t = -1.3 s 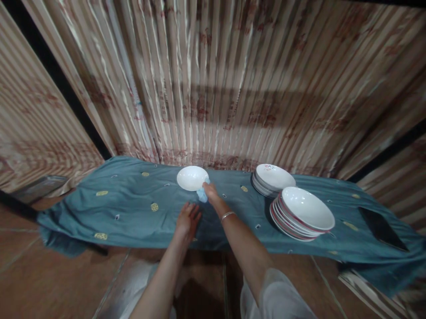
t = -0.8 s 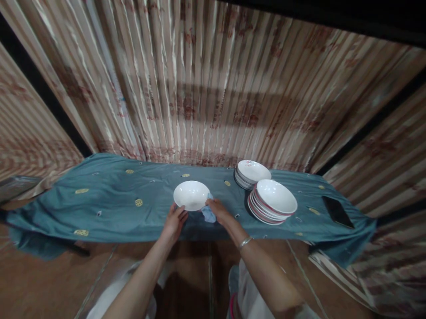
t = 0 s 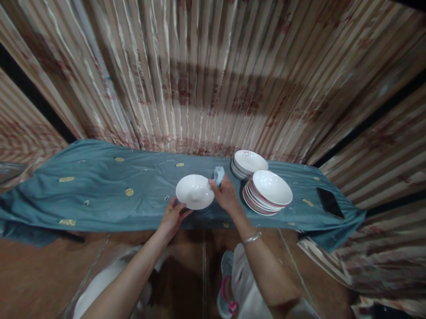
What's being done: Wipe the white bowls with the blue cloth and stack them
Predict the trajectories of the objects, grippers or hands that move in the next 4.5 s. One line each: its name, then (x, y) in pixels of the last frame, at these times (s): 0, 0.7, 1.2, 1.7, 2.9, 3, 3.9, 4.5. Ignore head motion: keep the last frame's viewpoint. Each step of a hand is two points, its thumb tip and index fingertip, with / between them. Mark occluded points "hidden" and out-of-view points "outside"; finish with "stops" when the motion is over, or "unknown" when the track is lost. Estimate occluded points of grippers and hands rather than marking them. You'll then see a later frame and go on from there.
white bowl with floral pattern: (195, 192) (201, 188) (201, 190) (202, 189) (204, 190) stops
light blue cloth: (219, 175) (184, 190) (200, 188) (188, 196) (191, 193) (190, 189) (201, 188) (200, 199)
left hand: (186, 203)/(183, 195) (191, 199)/(190, 192) (193, 199)/(189, 189) stops
right hand: (209, 182)/(216, 172) (189, 197)/(183, 194) (204, 191)/(200, 191) (195, 195)/(188, 197) (194, 191)/(192, 197) (195, 189)/(190, 190) (208, 186)/(208, 187) (199, 194)/(203, 203)

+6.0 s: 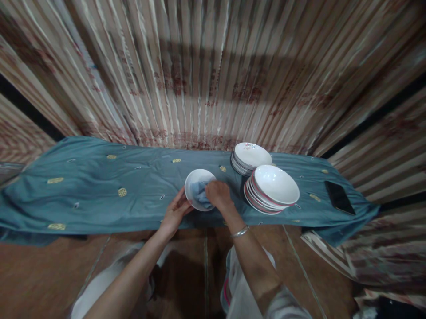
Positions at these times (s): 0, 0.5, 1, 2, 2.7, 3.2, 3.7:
light blue cloth: (199, 191) (195, 193) (194, 184) (204, 202) (197, 180) (204, 184) (201, 194)
right hand: (207, 185)/(209, 189) (194, 189)/(198, 199) (199, 182)/(196, 176) (200, 193)/(204, 203) (200, 179)/(195, 172) (210, 184)/(210, 185) (201, 192)/(203, 200)

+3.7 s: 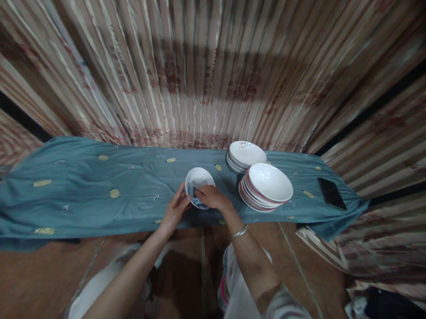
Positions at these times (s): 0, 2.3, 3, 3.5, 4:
white bowl with floral pattern: (200, 187) (182, 189) (176, 190) (177, 188) (170, 186)
light blue cloth: (196, 194) (196, 163) (176, 173) (191, 173) (189, 174)
left hand: (192, 196)/(185, 183) (166, 189)/(168, 188) (165, 188)/(170, 186) (161, 187)/(168, 180) (152, 186)/(160, 178)
right hand: (195, 191)/(198, 199) (192, 174)/(189, 161) (179, 184)/(175, 171) (194, 174)/(189, 169) (187, 180)/(189, 173)

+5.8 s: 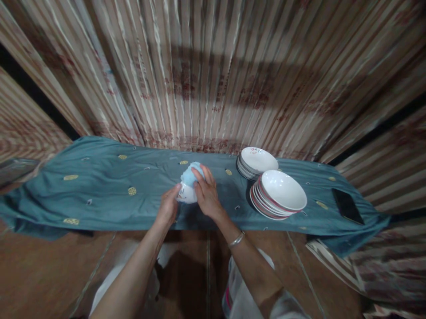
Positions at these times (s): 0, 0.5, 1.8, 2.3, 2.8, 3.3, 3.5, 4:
white bowl with floral pattern: (190, 186) (189, 184) (181, 182) (185, 183) (180, 183) (178, 181) (176, 182) (183, 182)
light blue cloth: (192, 175) (204, 175) (187, 184) (201, 180) (199, 182) (190, 187) (188, 186) (191, 182)
left hand: (181, 184)/(185, 184) (175, 183)/(180, 180) (170, 182)/(178, 175) (173, 181)/(181, 174) (166, 182)/(173, 174) (162, 182)/(169, 174) (161, 182)/(168, 174) (169, 181)/(177, 174)
right hand: (197, 184)/(193, 170) (207, 177)/(203, 171) (184, 199)/(188, 180) (202, 182)/(201, 176) (193, 190)/(199, 181) (183, 202)/(195, 183) (183, 203)/(192, 183) (187, 199)/(192, 179)

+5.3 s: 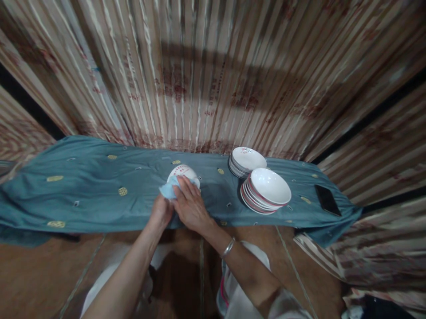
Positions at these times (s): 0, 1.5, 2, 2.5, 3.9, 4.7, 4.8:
white bowl with floral pattern: (183, 181) (169, 189) (167, 185) hidden (179, 196) (186, 206) (187, 205)
light blue cloth: (170, 188) hidden (175, 182) (162, 185) (194, 184) (177, 210) (180, 214)
left hand: (171, 186)/(175, 178) (155, 187)/(166, 180) (162, 189)/(169, 184) (173, 194)/(179, 192) (164, 187)/(172, 185) (177, 194)/(179, 198) (178, 193)/(180, 197)

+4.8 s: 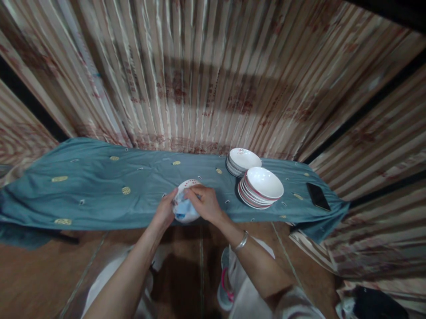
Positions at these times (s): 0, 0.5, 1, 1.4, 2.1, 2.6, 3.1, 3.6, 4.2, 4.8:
white bowl with floral pattern: (189, 200) (195, 199) (192, 192) (196, 195) (198, 196) (198, 194) (198, 196) (207, 186) (274, 173) (267, 179)
light blue cloth: (183, 207) (208, 190) (210, 174) (202, 185) (184, 186) (178, 206) (224, 201) (226, 199) (292, 191) (284, 194)
left hand: (180, 190)/(182, 194) (191, 192)/(192, 193) (201, 205)/(203, 206) (200, 209)/(204, 198) (197, 210)/(184, 192) (196, 211)/(191, 202) (197, 210)/(179, 189) (209, 205)/(190, 180) (275, 191)/(256, 163) unknown
right hand: (187, 190)/(183, 198) (211, 177)/(206, 184) (213, 176)/(211, 171) (210, 184)/(205, 180) (188, 185)/(181, 183) (188, 206)/(176, 207) (224, 191)/(222, 199) (227, 185)/(224, 190) (300, 178)/(288, 180) (290, 184)/(282, 189)

